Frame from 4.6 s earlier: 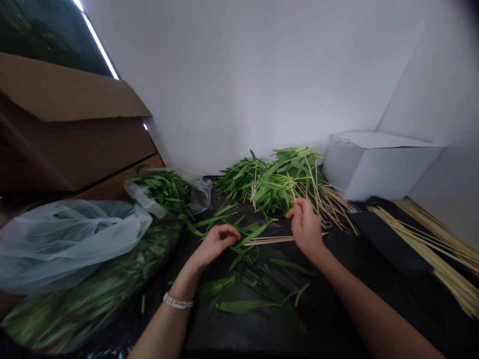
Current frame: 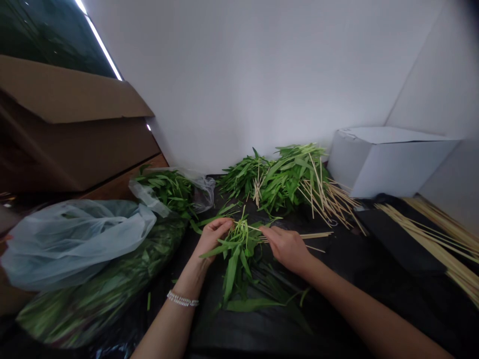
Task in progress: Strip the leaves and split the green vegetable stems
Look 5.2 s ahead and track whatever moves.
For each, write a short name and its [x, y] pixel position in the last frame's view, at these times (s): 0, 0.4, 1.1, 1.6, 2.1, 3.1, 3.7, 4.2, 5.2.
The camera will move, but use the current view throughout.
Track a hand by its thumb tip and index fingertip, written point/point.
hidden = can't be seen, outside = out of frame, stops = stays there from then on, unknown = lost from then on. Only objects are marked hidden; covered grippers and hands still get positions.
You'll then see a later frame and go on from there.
bamboo skewer threaded with leafy greens: [242, 232] [242, 233] [241, 234] [242, 235] [275, 193] [280, 191] [264, 211] [244, 234] [243, 236]
small leafy green sprig: hidden hidden hidden hidden hidden [236, 228] [225, 221] [230, 223] [232, 221]
left hand: [234, 223]/[233, 221] [233, 223]/[232, 221] [236, 224]/[234, 223] [237, 225]/[236, 224] [233, 222]/[233, 226] [236, 231]/[236, 232] [229, 221]/[227, 221] [232, 223]/[231, 222] [235, 223]/[233, 224]
right hand: [270, 237]/[259, 229] [270, 237]/[259, 230] [269, 238]/[259, 231] [268, 239]/[257, 232] [293, 211]/[286, 207] [297, 207]/[290, 207] [286, 217]/[279, 217] [270, 233]/[263, 233] [270, 237]/[262, 236]

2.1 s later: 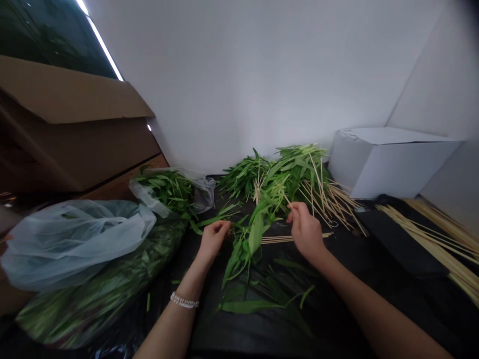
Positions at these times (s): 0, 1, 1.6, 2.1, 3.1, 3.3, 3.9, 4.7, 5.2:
bamboo skewer threaded with leafy greens: [275, 194] [281, 192] [264, 212] [245, 235] stops
small leafy green sprig: hidden [236, 229] [226, 222] [230, 224] [232, 222] [233, 221] [234, 222] [234, 223] [236, 225]
left hand: [233, 223]/[233, 227] [236, 232]/[236, 232] [229, 222]/[227, 221] [232, 224]/[232, 223] [235, 224]/[233, 225] [235, 223]/[232, 226] [237, 226]/[235, 227] [238, 227]/[236, 229] [240, 229]/[237, 230]
right hand: [293, 212]/[287, 208] [297, 208]/[291, 208] [286, 218]/[280, 218] [270, 234]/[263, 234] [271, 238]/[262, 237] stops

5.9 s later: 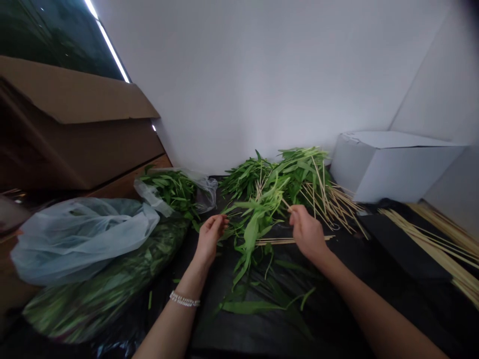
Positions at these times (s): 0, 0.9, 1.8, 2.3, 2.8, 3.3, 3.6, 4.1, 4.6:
bamboo skewer threaded with leafy greens: [268, 201] [245, 238] [245, 237] [245, 236] [245, 238] [245, 238] [242, 236] [238, 238] [238, 238]
left hand: [223, 216]/[225, 217] [234, 224]/[232, 219] [238, 227]/[237, 223] [238, 228]/[238, 223] [239, 230]/[240, 226] [238, 226]/[240, 223] [236, 221]/[239, 221] [239, 226]/[238, 224] [239, 225]/[237, 218]
right hand: [293, 214]/[287, 212] [270, 237]/[267, 241] [271, 238]/[267, 240] [270, 239]/[268, 242] [268, 240]/[267, 244] [269, 240]/[267, 243] [268, 240]/[263, 240] stops

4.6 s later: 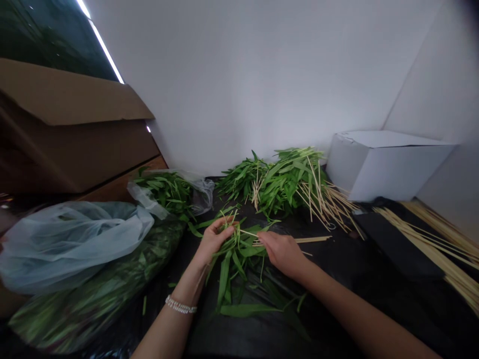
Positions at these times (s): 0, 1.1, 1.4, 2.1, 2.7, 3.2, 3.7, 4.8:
bamboo skewer threaded with leafy greens: [234, 240] [274, 197] [272, 198] [267, 199] [277, 192] [274, 192] [268, 198] [268, 199]
leafy green sprig: hidden hidden hidden hidden [242, 242] [241, 236] [223, 226] [227, 233]
left hand: [235, 226]/[233, 220] [224, 221]/[225, 220] [234, 234]/[242, 224] [232, 228]/[232, 223] [229, 259]/[246, 261] [239, 240]/[239, 239] [228, 223]/[229, 222] [231, 235]/[233, 234]
right hand: [263, 241]/[257, 240] [291, 215]/[285, 214] unknown

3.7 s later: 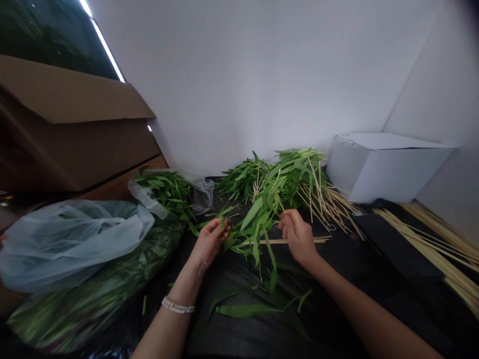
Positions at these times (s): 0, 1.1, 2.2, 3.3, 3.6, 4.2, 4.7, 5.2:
bamboo skewer threaded with leafy greens: [269, 198] [269, 200] [238, 236] [238, 238] [239, 237] [245, 180] [245, 179] [250, 173]
leafy green sprig: [224, 225] [227, 233] [220, 238] [222, 240] [231, 234] hidden hidden hidden
left hand: [229, 223]/[229, 222] [232, 235]/[233, 234] [229, 224]/[227, 222] [232, 227]/[231, 225] [239, 232]/[240, 229] [206, 216]/[216, 216] [204, 220]/[208, 218] [275, 210]/[275, 212]
right hand: [286, 217]/[280, 220] [285, 218]/[279, 220] [266, 238]/[261, 241] [265, 240]/[259, 242] [265, 238]/[259, 239] [279, 223]/[274, 225] [278, 222]/[273, 226] [275, 224]/[270, 223]

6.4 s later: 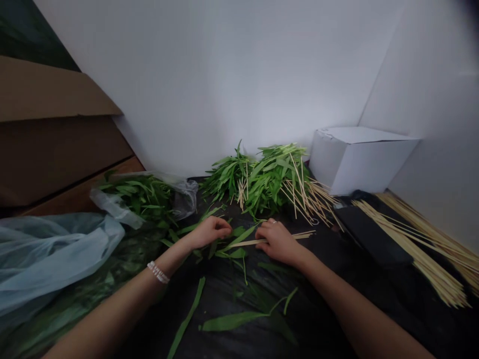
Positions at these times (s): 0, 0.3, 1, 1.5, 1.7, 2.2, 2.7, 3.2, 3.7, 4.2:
bare bamboo skewer: [279, 238] [289, 238] [289, 235] [291, 236] [288, 231] [285, 227] [290, 223] [288, 221] [272, 233] [274, 235]
short green stem with leaf: hidden hidden hidden hidden hidden hidden [247, 227] [209, 194] [221, 217] [223, 222]
loose bunch of green leaves: [228, 245] [228, 245] [219, 243] [232, 261] stops
left hand: [233, 235]/[233, 234] [223, 243]/[224, 244] [202, 248]/[202, 227] [227, 256]/[233, 246] [221, 233]/[224, 231] [236, 230]/[241, 229] [257, 227]/[257, 226] [218, 199]/[220, 191] [230, 222]/[230, 213] [225, 221]/[231, 221]
right hand: [258, 245]/[259, 242] [269, 236]/[269, 238] [267, 234]/[268, 236] [272, 232]/[269, 233] [275, 228]/[269, 230] [271, 223]/[267, 224] [274, 218]/[270, 218] [271, 215]/[266, 213] [258, 230]/[250, 224] [258, 232]/[249, 227]

